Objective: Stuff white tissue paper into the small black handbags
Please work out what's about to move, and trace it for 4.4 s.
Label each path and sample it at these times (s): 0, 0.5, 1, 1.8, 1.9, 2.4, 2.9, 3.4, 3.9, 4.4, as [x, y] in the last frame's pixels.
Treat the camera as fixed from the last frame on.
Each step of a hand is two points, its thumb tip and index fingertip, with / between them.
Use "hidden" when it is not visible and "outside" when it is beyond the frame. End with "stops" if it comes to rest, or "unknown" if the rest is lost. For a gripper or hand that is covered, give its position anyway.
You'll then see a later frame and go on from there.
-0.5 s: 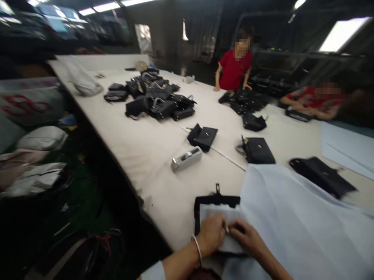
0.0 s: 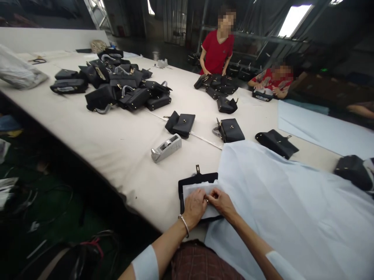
left hand: [203, 200]/[206, 200] [212, 217]/[212, 202] [203, 217]/[205, 200] [204, 194]/[202, 187] [201, 189]/[201, 187] [198, 187]/[201, 180] [202, 192]/[203, 182] [208, 197]/[203, 183] [205, 204]/[201, 192] [202, 220]/[202, 199]
right hand: [207, 196]/[211, 201] [212, 205]/[212, 207] [201, 168]/[201, 162] [202, 174]/[199, 172] [201, 170]/[200, 168] [200, 170]/[199, 169] [203, 181]/[202, 176] [203, 180]/[200, 180] [205, 194]/[201, 191] [204, 201]/[201, 200]

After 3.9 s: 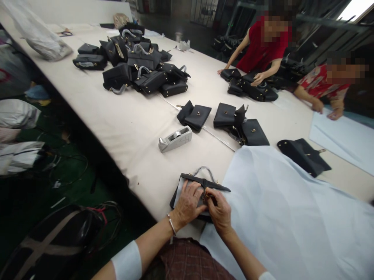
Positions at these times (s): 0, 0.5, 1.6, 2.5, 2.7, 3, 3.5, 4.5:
small black handbag: [199, 198] [200, 201] [199, 201] [201, 201] [202, 200] [199, 197] [205, 194] [202, 193]
small folded white tissue paper: [198, 199] [198, 204] [197, 203] [198, 204] [198, 202] [197, 199] [204, 195] [198, 192]
left hand: [207, 206]/[205, 192] [201, 221]/[205, 200] [200, 221]/[204, 205] [199, 221]/[203, 209] [200, 222]/[203, 208] [200, 222]/[205, 204] [203, 216]/[210, 198] [185, 203]/[194, 199]
right hand: [209, 196]/[206, 191] [207, 203]/[203, 200] [204, 202]/[201, 200] [206, 201]/[203, 203] [205, 199]/[204, 201] [207, 197]/[205, 200] [218, 195]/[217, 191] [206, 196]/[210, 179]

